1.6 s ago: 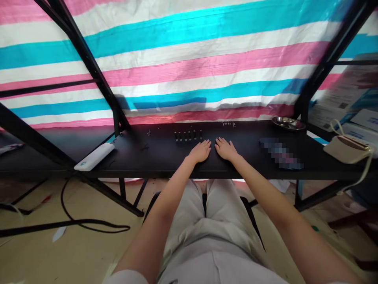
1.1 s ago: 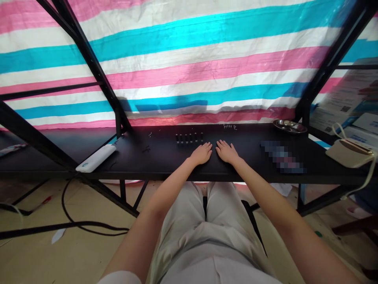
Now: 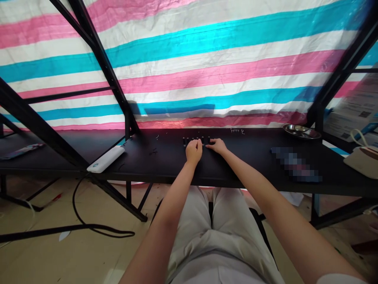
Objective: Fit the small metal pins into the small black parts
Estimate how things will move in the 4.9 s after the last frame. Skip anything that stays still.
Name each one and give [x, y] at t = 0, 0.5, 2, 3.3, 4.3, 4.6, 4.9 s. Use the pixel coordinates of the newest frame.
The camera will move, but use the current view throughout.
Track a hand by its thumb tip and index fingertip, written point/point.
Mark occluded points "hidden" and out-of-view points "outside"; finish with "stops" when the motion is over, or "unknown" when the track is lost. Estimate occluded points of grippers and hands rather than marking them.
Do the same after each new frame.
small black cylindrical part: [209, 140] [212, 146] [212, 146] [232, 138] stops
left hand: [199, 140]/[201, 148] [210, 146]/[208, 136] [208, 147]/[209, 146] [207, 149]/[210, 148] [207, 149]/[210, 148] [207, 149]/[210, 148] [202, 146]/[205, 144]
right hand: [206, 145]/[208, 142] [213, 149]/[212, 148] [216, 147]/[215, 147] [230, 140]/[232, 141] [234, 142]/[235, 141] [234, 142]/[235, 142] [236, 143]/[239, 144]

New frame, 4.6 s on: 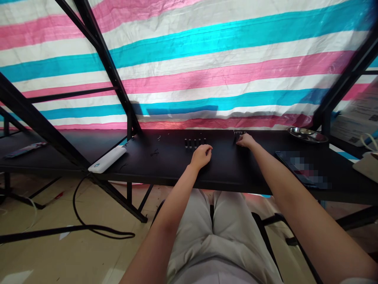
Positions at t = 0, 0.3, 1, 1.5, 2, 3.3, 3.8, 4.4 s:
small black cylindrical part: [205, 141] [205, 141] [205, 142] [216, 148] stops
left hand: [210, 151]/[213, 150] [205, 148]/[208, 146] [197, 144]/[200, 141] [200, 145]/[204, 143] [216, 151]/[214, 148] [215, 149]/[213, 152] [212, 147]/[210, 154] [212, 147]/[209, 155]
right hand: [237, 144]/[238, 144] [239, 145]/[243, 146] [203, 147]/[205, 145] [214, 152]/[217, 154] [221, 149]/[218, 145] stops

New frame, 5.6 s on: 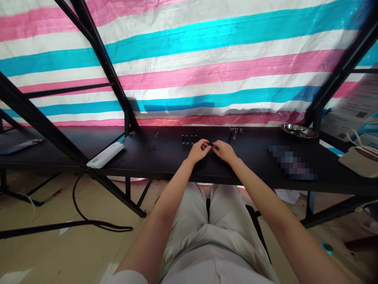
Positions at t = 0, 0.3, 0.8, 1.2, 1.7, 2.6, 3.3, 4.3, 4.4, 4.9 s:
small black cylindrical part: [211, 145] [226, 141] [230, 137] [230, 136] [230, 136] [230, 136] [230, 136] hidden hidden hidden
small black cylindrical part: [196, 138] [196, 138] [196, 138] [196, 138] [196, 138] [196, 138] [210, 143] stops
left hand: [209, 148]/[209, 144] [207, 146]/[208, 145] [206, 147]/[207, 146] [206, 147]/[207, 146] [199, 144]/[201, 140] [198, 143]/[195, 131] [206, 144]/[208, 141] [207, 144]/[208, 145] [207, 143]/[207, 146] [206, 141]/[205, 148]
right hand: [212, 147]/[211, 146] [225, 141]/[227, 143] [230, 141]/[231, 141] [233, 142]/[234, 143] unknown

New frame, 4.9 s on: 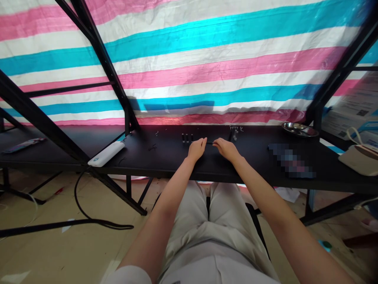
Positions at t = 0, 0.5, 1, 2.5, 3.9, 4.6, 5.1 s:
small black cylindrical part: [210, 143] [209, 143] [210, 144] [212, 145] [233, 139] [230, 137] hidden
left hand: [206, 139]/[205, 147] [206, 139]/[204, 148] [207, 140]/[205, 149] [210, 148]/[212, 144] [207, 146]/[209, 144] [195, 139]/[197, 136] [192, 140]/[190, 133]
right hand: [214, 145]/[213, 145] [214, 145]/[213, 144] [214, 146]/[212, 143] [214, 147]/[212, 147] [235, 143]/[235, 142] [235, 144]/[237, 144] [230, 145]/[230, 147]

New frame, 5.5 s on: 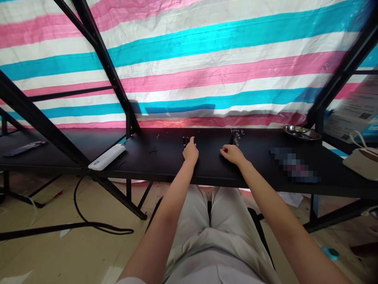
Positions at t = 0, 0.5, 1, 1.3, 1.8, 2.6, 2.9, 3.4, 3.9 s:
small black cylindrical part: [194, 142] [212, 145] [213, 147] [213, 147] [211, 147] [211, 147] [210, 146] [207, 143] [215, 149]
left hand: [195, 145]/[195, 139] [206, 148]/[209, 146] [208, 148]/[210, 145] [209, 147]/[210, 146] [207, 144]/[207, 148] [206, 142]/[204, 149] [205, 142]/[204, 148] [206, 145]/[207, 143] [213, 152]/[215, 147]
right hand: [221, 150]/[223, 154] [217, 149]/[216, 145] [216, 150]/[215, 150] [216, 149]/[215, 150] [215, 150]/[214, 151] [213, 150]/[212, 149] [215, 150]/[214, 147] [218, 147]/[217, 146] [216, 152]/[216, 152]

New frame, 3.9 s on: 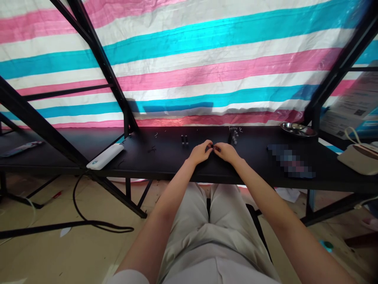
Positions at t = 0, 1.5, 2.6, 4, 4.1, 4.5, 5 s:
small black cylindrical part: [213, 147] [233, 143] [230, 139] hidden hidden hidden hidden
small black cylindrical part: [186, 139] [186, 139] [186, 139] [210, 145] stops
left hand: [211, 150]/[213, 145] [208, 149]/[209, 147] [201, 145]/[202, 140] [208, 148]/[209, 146] [209, 148]/[209, 145] [207, 145]/[209, 142] [207, 142]/[206, 144]
right hand: [214, 149]/[214, 149] [234, 145]/[235, 146] [239, 140]/[241, 138] [213, 148]/[212, 146] stops

